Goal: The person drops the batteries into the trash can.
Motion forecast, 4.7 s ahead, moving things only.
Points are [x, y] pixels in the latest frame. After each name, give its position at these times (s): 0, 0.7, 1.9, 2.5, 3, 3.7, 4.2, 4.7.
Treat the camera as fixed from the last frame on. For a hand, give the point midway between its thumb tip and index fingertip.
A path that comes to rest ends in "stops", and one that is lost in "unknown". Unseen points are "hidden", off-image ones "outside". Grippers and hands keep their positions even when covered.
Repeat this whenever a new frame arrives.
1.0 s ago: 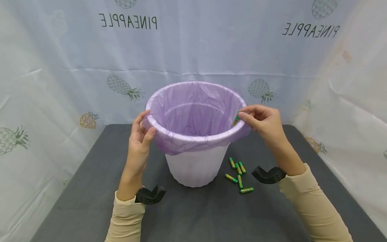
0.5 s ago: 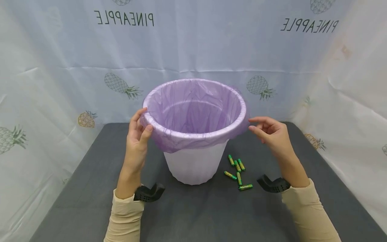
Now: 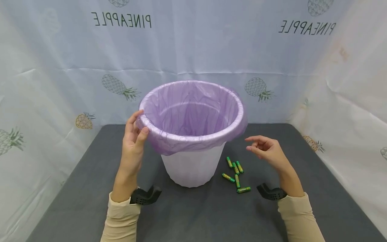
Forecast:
green and yellow battery: [239, 167] [239, 167] [239, 167] [241, 165] [242, 161] [241, 155] [244, 149] [249, 142]
right hand: [249, 147] [246, 157] [240, 170] [241, 169] [242, 165] [241, 158] [244, 153] [250, 145]

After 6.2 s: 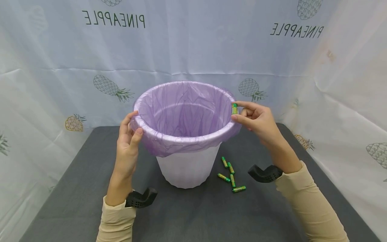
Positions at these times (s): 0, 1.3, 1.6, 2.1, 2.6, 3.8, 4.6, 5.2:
green and yellow battery: [231, 168] [231, 168] [231, 168] [231, 168] [231, 168] [231, 167] [233, 159] [235, 154]
right hand: [233, 111] [241, 140] [239, 146] [235, 155] [234, 163] [232, 170] [234, 161] [237, 156]

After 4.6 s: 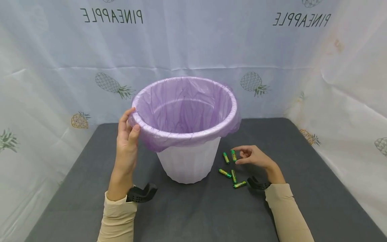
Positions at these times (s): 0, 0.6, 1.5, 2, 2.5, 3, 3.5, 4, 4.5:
green and yellow battery: [233, 155] [236, 150] [246, 133] [248, 120] [244, 110] [231, 108] [226, 109] hidden hidden
right hand: [236, 158] [238, 152] [248, 135] [251, 121] [247, 112] [233, 110] [232, 108] [238, 111] [241, 122]

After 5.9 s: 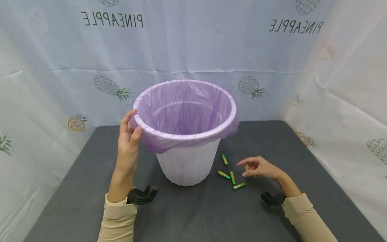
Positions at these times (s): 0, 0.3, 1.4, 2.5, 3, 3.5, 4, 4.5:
green and yellow battery: [239, 186] [239, 186] [240, 186] [238, 176] [237, 171] [240, 161] [240, 154] [241, 143]
right hand: [242, 173] [243, 179] [244, 188] [242, 179] [241, 173] [245, 164] [247, 157] [249, 146]

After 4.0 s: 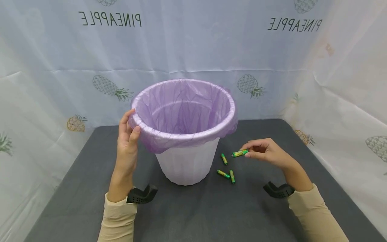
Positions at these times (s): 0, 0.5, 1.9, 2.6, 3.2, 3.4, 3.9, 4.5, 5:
green and yellow battery: [240, 153] [242, 142] [230, 103] hidden hidden hidden hidden hidden hidden
right hand: [246, 156] [249, 145] [237, 110] [236, 108] [242, 117] [242, 123] [241, 135] [237, 152] [234, 162]

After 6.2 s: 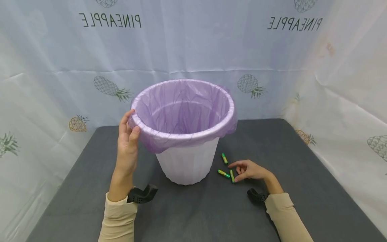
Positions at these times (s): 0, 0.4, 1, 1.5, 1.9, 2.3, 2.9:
green and yellow battery: [232, 176] [232, 176] [233, 175] [233, 173] [234, 167] [235, 158] [241, 141]
right hand: [233, 176] [233, 177] [233, 178] [233, 175] [234, 169] [236, 160] [243, 142]

